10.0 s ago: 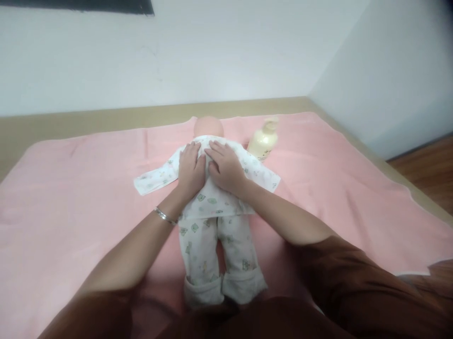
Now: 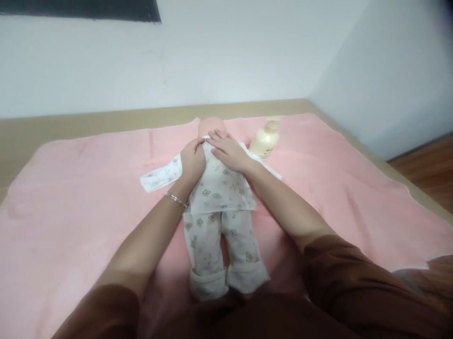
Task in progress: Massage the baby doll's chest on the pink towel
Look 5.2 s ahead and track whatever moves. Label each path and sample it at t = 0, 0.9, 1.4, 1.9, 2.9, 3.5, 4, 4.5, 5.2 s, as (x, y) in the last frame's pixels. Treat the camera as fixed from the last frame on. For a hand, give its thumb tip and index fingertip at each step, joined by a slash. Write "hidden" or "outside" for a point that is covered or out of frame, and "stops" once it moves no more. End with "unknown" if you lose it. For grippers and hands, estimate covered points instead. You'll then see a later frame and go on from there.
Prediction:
left hand: (199, 146)/(207, 141) (195, 148)/(203, 147) (195, 148)/(203, 147) (197, 147)/(203, 146) (212, 157)/(213, 146) (213, 159)/(209, 146) (205, 153)/(208, 145) (202, 151)/(205, 143) (199, 151)/(200, 144)
right hand: (212, 149)/(204, 140) (204, 164)/(197, 152) (207, 164)/(211, 147) (220, 146)/(218, 138) (217, 150)/(221, 139) (217, 150)/(219, 137) (211, 162)/(208, 148) (214, 151)/(211, 139) (208, 168)/(201, 152)

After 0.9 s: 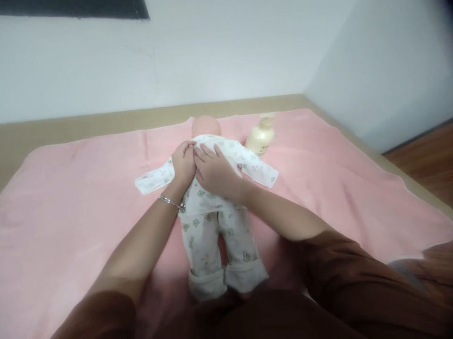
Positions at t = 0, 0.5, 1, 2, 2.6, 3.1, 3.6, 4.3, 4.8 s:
left hand: (190, 148)/(197, 147) (190, 148)/(197, 147) (191, 148)/(198, 146) (207, 157)/(208, 146) (208, 159)/(204, 146) (200, 153)/(203, 145) (197, 151)/(200, 143) (194, 151)/(195, 144) (210, 162)/(209, 148)
right hand: (199, 164)/(192, 152) (202, 164)/(206, 147) (214, 146)/(213, 137) (212, 149)/(215, 138) (212, 150)/(213, 136) (206, 162)/(203, 148) (209, 151)/(206, 139) (203, 168)/(195, 152) (213, 150)/(208, 140)

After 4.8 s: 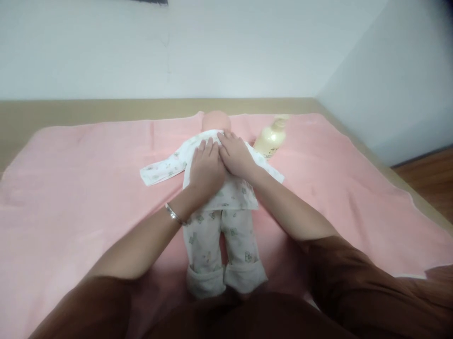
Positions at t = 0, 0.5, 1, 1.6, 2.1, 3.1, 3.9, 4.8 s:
left hand: (217, 159)/(217, 144) (207, 148)/(207, 138) (214, 155)/(215, 145) (208, 147)/(208, 138) (220, 156)/(219, 145) (207, 147)/(208, 138) (214, 154)/(215, 142) (215, 154)/(213, 140)
right hand: (221, 147)/(217, 136) (216, 153)/(208, 142) (220, 146)/(218, 134) (213, 159)/(211, 145) (220, 148)/(215, 137) (217, 151)/(210, 140) (220, 148)/(215, 141) (222, 147)/(219, 138)

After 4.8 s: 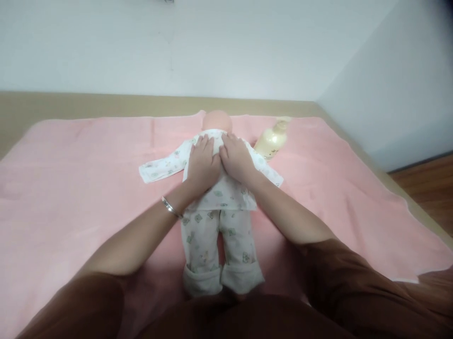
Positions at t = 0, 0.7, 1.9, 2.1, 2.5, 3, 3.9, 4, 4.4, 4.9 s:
left hand: (215, 154)/(214, 140) (206, 146)/(207, 137) (213, 149)/(207, 141) (216, 155)/(217, 154) (211, 150)/(214, 151) (211, 146)/(210, 138) (209, 150)/(210, 138) stops
right hand: (223, 146)/(220, 138) (217, 152)/(211, 139) (219, 150)/(217, 139) (222, 146)/(223, 135) (221, 155)/(223, 154) (222, 144)/(223, 133) (222, 150)/(215, 139) (226, 146)/(218, 133) (221, 152)/(213, 140) (226, 143)/(211, 129)

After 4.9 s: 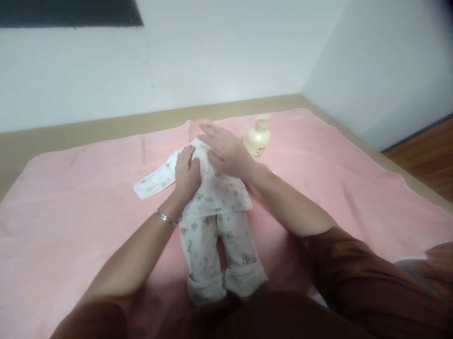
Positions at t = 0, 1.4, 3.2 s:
left hand: (196, 160)/(198, 147) (227, 106)/(244, 106) (138, 117)/(162, 103)
right hand: (210, 150)/(195, 140) (255, 108)/(249, 120) (248, 96)/(244, 74)

